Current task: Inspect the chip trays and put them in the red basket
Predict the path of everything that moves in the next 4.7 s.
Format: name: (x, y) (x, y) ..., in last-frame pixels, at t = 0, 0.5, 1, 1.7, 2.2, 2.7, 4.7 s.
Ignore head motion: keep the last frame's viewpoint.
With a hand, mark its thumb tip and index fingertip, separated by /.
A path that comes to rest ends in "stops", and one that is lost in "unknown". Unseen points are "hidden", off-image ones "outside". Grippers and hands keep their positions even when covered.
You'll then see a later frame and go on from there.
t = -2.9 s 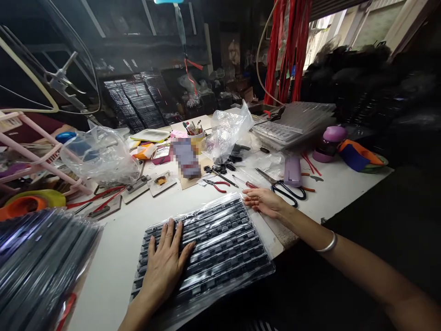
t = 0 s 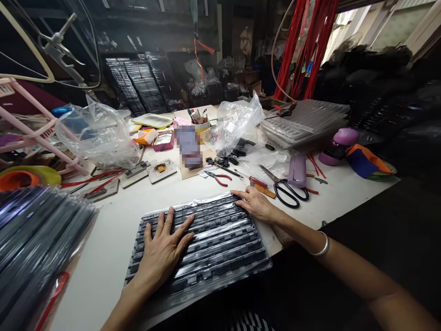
black chip tray with clear cover: (198, 246) (207, 235) (201, 234) (240, 308) (252, 308) outside outside
left hand: (142, 232)/(143, 214) (152, 232)/(143, 209) (114, 240)/(114, 221) (146, 219)/(148, 206) unknown
right hand: (190, 199)/(184, 189) (165, 222)/(163, 197) (172, 227)/(169, 206) (247, 273)/(241, 243) (302, 305)/(279, 282) (340, 276)/(339, 273) (273, 257)/(272, 241)

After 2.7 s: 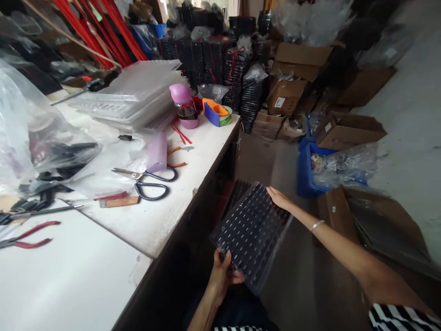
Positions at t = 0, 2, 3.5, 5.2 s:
black chip tray with clear cover: (252, 234) (236, 215) (237, 206) hidden
left hand: (185, 246)/(180, 248) (178, 231)/(179, 231) (190, 203)/(180, 197) unknown
right hand: (218, 188)/(218, 185) (186, 209)/(181, 197) (195, 203)/(189, 190) unknown

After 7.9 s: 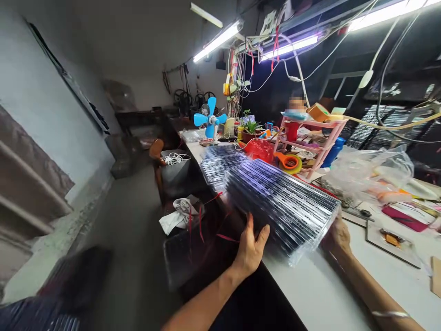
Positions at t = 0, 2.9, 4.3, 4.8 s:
black chip tray: (283, 200) (298, 223) outside outside
clear plastic tray lid: (283, 199) (289, 218) outside outside
left hand: (219, 224)/(206, 209) (180, 181)/(183, 178) (256, 262)/(254, 250) (260, 262)/(256, 251)
right hand: (287, 207)/(272, 206) (267, 194)/(267, 197) unknown

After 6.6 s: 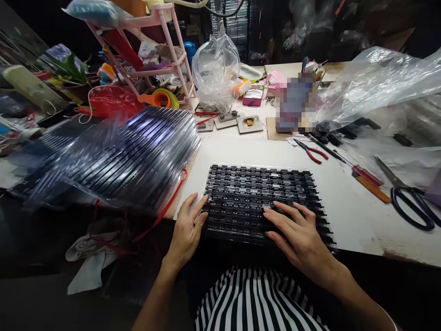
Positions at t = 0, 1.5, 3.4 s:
black chip tray: (265, 204) (258, 183) (271, 218)
left hand: (157, 211)/(160, 195) (143, 190)/(148, 184) (143, 186)/(148, 182)

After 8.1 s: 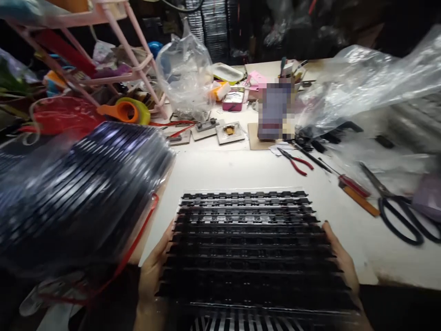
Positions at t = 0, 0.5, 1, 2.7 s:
black chip tray: (248, 253) (245, 264) (257, 248) (245, 233)
right hand: (271, 227)/(260, 221) (275, 217)/(256, 207) (278, 224)/(259, 216) (273, 223)/(261, 220)

